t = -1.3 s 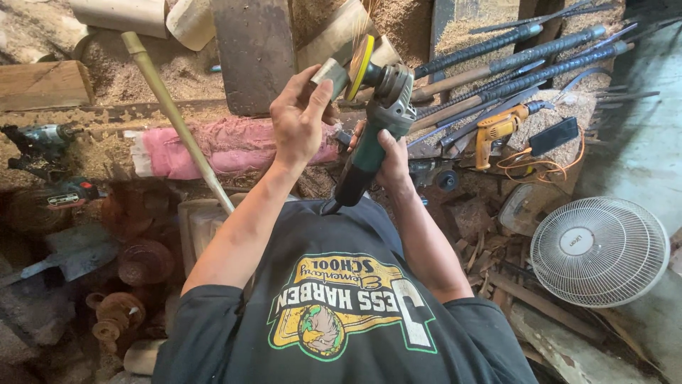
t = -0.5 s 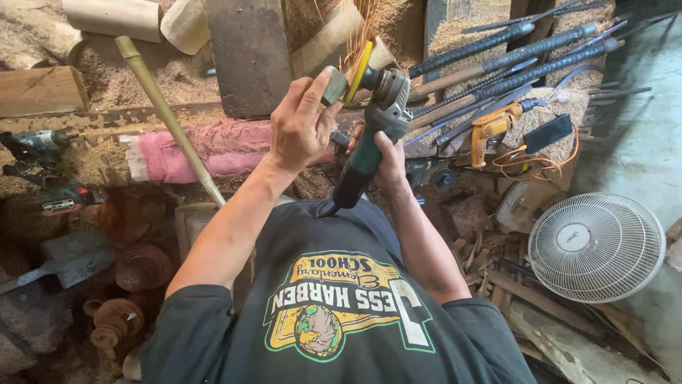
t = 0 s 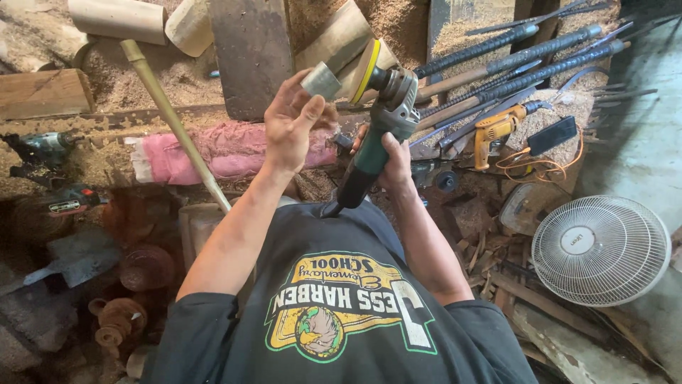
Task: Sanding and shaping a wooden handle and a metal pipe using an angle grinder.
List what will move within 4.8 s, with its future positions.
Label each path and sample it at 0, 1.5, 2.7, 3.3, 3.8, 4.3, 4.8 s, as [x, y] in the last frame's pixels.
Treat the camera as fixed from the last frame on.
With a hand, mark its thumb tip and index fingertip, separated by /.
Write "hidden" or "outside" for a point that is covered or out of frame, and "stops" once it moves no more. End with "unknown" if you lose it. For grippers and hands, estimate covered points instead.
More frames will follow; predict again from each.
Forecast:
short metal pipe piece: [322, 82] [331, 86] [307, 90] [312, 91] [273, 95] [250, 96] [292, 92]
green angle grinder with yellow disc: [383, 132] [380, 135] [362, 138] [365, 136] [383, 132] [380, 135] [375, 136]
left hand: [322, 101]/[313, 71] [323, 106]/[331, 78] [297, 75]/[303, 76] [301, 79]/[308, 77] [263, 100]/[269, 79] [230, 83]/[257, 82] [282, 92]/[284, 81]
right hand: [388, 138]/[367, 128] [379, 139]/[365, 129] [355, 147]/[353, 135] [360, 144]/[357, 133] [379, 136]/[368, 131] [377, 139]/[364, 133] [373, 139]/[360, 132]

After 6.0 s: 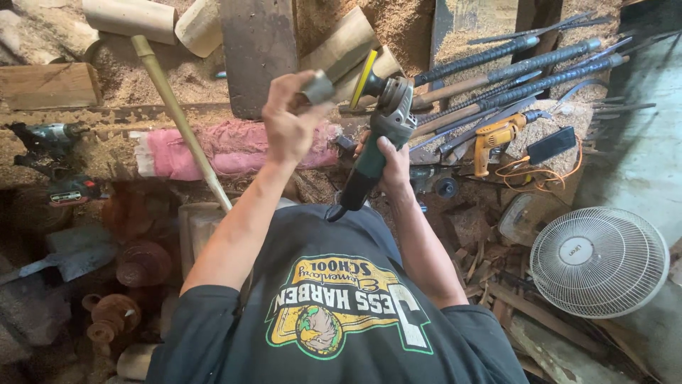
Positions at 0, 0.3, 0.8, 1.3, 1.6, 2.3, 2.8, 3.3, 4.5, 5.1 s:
short metal pipe piece: [318, 87] [325, 83] [338, 86] [319, 78] [312, 78] [335, 90] [338, 89] [333, 95] [321, 89] [338, 96]
left hand: [331, 104]/[320, 77] [310, 87]/[311, 69] [337, 104]/[332, 77] [316, 94]/[308, 69] [295, 89]/[305, 70] [330, 106]/[322, 80] [332, 111]/[335, 89] [333, 115]/[337, 112] [317, 106]/[309, 78] [329, 109]/[340, 96]

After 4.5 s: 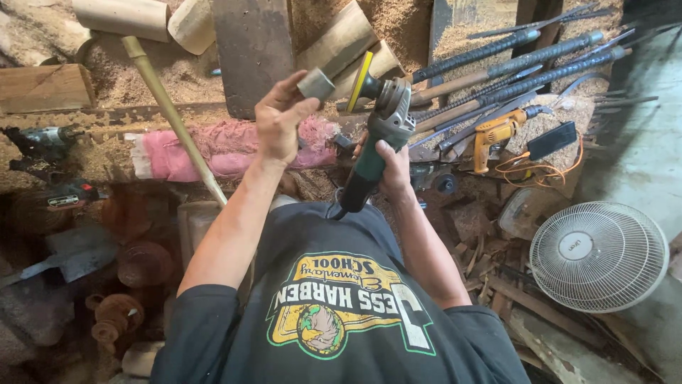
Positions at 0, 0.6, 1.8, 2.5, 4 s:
short metal pipe piece: [315, 85] [334, 93] [307, 140] [314, 120] [328, 96]
left hand: [312, 103]/[304, 75] [325, 106]/[335, 93] [304, 154]/[291, 128] [295, 108]/[323, 117] [320, 98]/[319, 77]
right hand: [379, 144]/[369, 132] [380, 146]/[369, 134] [392, 154]/[373, 140] [379, 149]/[361, 134] [379, 152]/[360, 139]

